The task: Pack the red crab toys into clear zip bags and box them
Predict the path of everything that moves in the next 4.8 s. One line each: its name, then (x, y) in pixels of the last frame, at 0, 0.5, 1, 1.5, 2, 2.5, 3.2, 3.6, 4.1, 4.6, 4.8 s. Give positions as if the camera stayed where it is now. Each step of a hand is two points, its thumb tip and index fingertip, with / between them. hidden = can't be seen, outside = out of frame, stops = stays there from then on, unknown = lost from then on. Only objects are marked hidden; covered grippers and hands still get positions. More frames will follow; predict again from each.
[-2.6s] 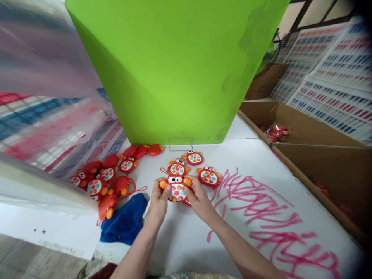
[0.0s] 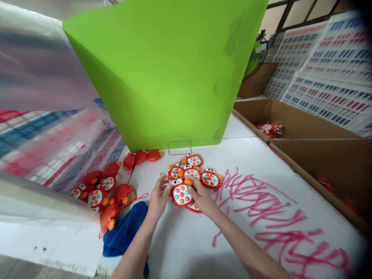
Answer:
red crab toy: (181, 194) (169, 189) stops
red crab toy: (153, 155) (157, 151) (161, 161) (179, 199) (181, 200) (196, 162) stops
red crab toy: (121, 194) (121, 194) (121, 194) (121, 194) (121, 194) (123, 190) (177, 202) (185, 198) (183, 203) (187, 189) (187, 184)
red crab toy: (109, 217) (109, 217) (109, 217) (109, 217) (109, 217) (109, 217) (109, 217) (109, 217) (109, 217) (109, 217) (115, 205)
left hand: (170, 184)/(166, 175) (162, 156)/(155, 148) (159, 159)/(158, 160) (173, 192)/(171, 187) (173, 194)/(169, 185) (128, 196)/(124, 186) (172, 197)/(171, 191) (180, 205)/(173, 191) (174, 199)/(169, 191) (136, 194)/(127, 187) (124, 202)/(111, 196)
right hand: (188, 187)/(186, 178) (179, 213)/(170, 211) (179, 204)/(174, 190) (188, 197)/(185, 183) (189, 196)/(187, 188) (202, 185)/(207, 171) (188, 198)/(182, 187) (193, 194)/(192, 182) (188, 199)/(186, 188) (192, 189)/(193, 179) (199, 188)/(202, 175)

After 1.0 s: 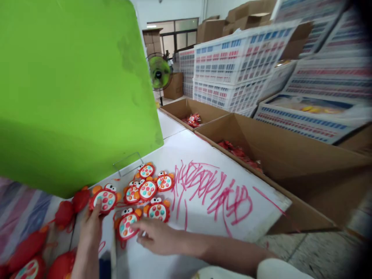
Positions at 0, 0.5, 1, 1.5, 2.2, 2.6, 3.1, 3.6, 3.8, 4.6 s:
red crab toy: (105, 201) (133, 240) (139, 235) (145, 179) stops
red crab toy: (63, 265) (63, 265) (63, 265) outside (129, 249) (135, 237) (131, 249) (136, 224) (134, 218) (134, 218)
red crab toy: outside outside outside outside outside outside outside outside outside (135, 250)
left hand: (101, 199)/(104, 199) (122, 238)/(123, 229) (126, 238)/(123, 225) outside/(56, 272) (122, 246)/(124, 234) (134, 249)/(127, 231) (126, 245)/(122, 234) (75, 274)/(58, 273) outside (149, 263)/(124, 235)
right hand: (139, 242)/(129, 228) (141, 231)/(137, 213) (144, 226)/(142, 217) (155, 203)/(157, 184) (141, 233)/(135, 220) (146, 222)/(144, 206) (143, 232)/(140, 218) (147, 214)/(147, 200) (153, 207)/(154, 191) (139, 240)/(136, 230)

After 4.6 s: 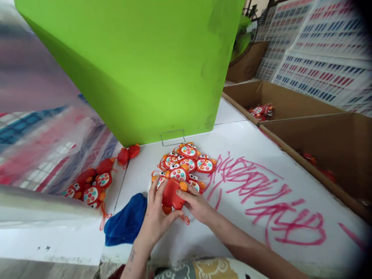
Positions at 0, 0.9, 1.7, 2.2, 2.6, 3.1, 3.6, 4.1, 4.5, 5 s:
red crab toy: (173, 195) (174, 192) (180, 205) (178, 207) stops
red crab toy: (123, 156) (123, 156) (123, 156) (123, 154) (125, 167) (165, 188) (172, 196) (175, 187) (172, 181) (172, 181)
red crab toy: (134, 151) (134, 151) (134, 151) (134, 151) (138, 162) (127, 172) (127, 172) (127, 172) (126, 168) (173, 191)
left hand: (180, 210)/(166, 181) (167, 191)/(161, 185) (150, 182)/(149, 180) (138, 154)/(131, 149) (139, 168)/(136, 162) (171, 196)/(161, 184) (164, 189)/(160, 184) (152, 180)/(141, 169) (132, 169)/(128, 165) (167, 188)/(163, 178)
right hand: (177, 190)/(173, 184) (181, 186)/(178, 173) (185, 193)/(179, 187) (169, 217)/(163, 220) (168, 214)/(162, 217) (177, 187)/(172, 183) (181, 190)/(179, 184) (184, 183)/(183, 173) (181, 190)/(177, 189) (181, 186)/(178, 172)

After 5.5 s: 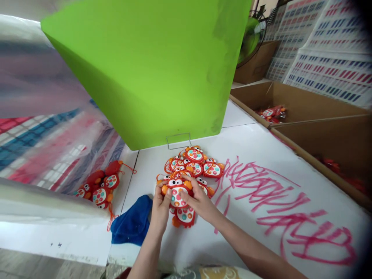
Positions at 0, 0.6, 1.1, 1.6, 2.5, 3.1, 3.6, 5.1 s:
red crab toy: (178, 194) (184, 174) (193, 172) (198, 148) stops
red crab toy: (111, 181) (112, 181) (136, 174) (185, 184) (181, 195) (192, 181) (204, 154) (204, 154)
red crab toy: (99, 196) (99, 196) (99, 196) (99, 196) (99, 196) (99, 196) (118, 185) (180, 196)
left hand: (172, 189)/(169, 184) (116, 185)/(110, 180) (137, 181)/(132, 171) (174, 198)/(185, 185) unknown
right hand: (182, 190)/(182, 178) (187, 170)/(191, 159) (200, 175)/(200, 163) (191, 182)/(188, 170) (190, 187)/(187, 179) (197, 175)/(199, 166) (191, 182)/(185, 179) (188, 187)/(185, 179)

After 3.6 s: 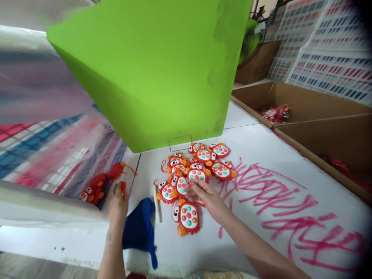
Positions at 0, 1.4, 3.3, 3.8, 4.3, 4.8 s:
red crab toy: (121, 188) (183, 199) (198, 178) stops
red crab toy: (85, 195) (85, 195) hidden (136, 183) (185, 200) (182, 200)
left hand: (127, 191)/(124, 182) (188, 205)/(166, 182) unknown
right hand: (193, 185)/(188, 181) (191, 190)/(187, 182) (181, 214)/(175, 216) (184, 205)/(175, 203) (192, 192)/(188, 182) (189, 193)/(187, 185)

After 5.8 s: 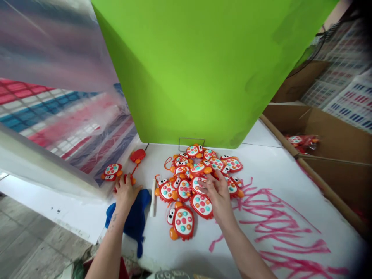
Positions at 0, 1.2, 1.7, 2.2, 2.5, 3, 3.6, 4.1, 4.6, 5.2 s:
red crab toy: (124, 181) (183, 201) (193, 176) stops
red crab toy: (138, 156) (138, 156) (138, 156) (142, 152) (169, 175) (199, 209) (192, 206) (191, 206) (177, 191) (153, 221)
left hand: (139, 184)/(131, 173) (177, 191)/(173, 188) (140, 168)/(134, 159) (142, 157)/(141, 152) (158, 174)/(158, 166) (183, 196)/(185, 184) (179, 192)/(178, 183) (183, 197)/(178, 185) (179, 193)/(165, 171) (118, 170)/(117, 163)
right hand: (208, 180)/(215, 169) (187, 196)/(188, 185) (204, 183)/(211, 170) (195, 196)/(190, 192) (190, 194)/(188, 181) (188, 206)/(188, 192) (195, 197)/(193, 183) (196, 197)/(193, 186) (192, 198)/(197, 179) (186, 208)/(180, 204)

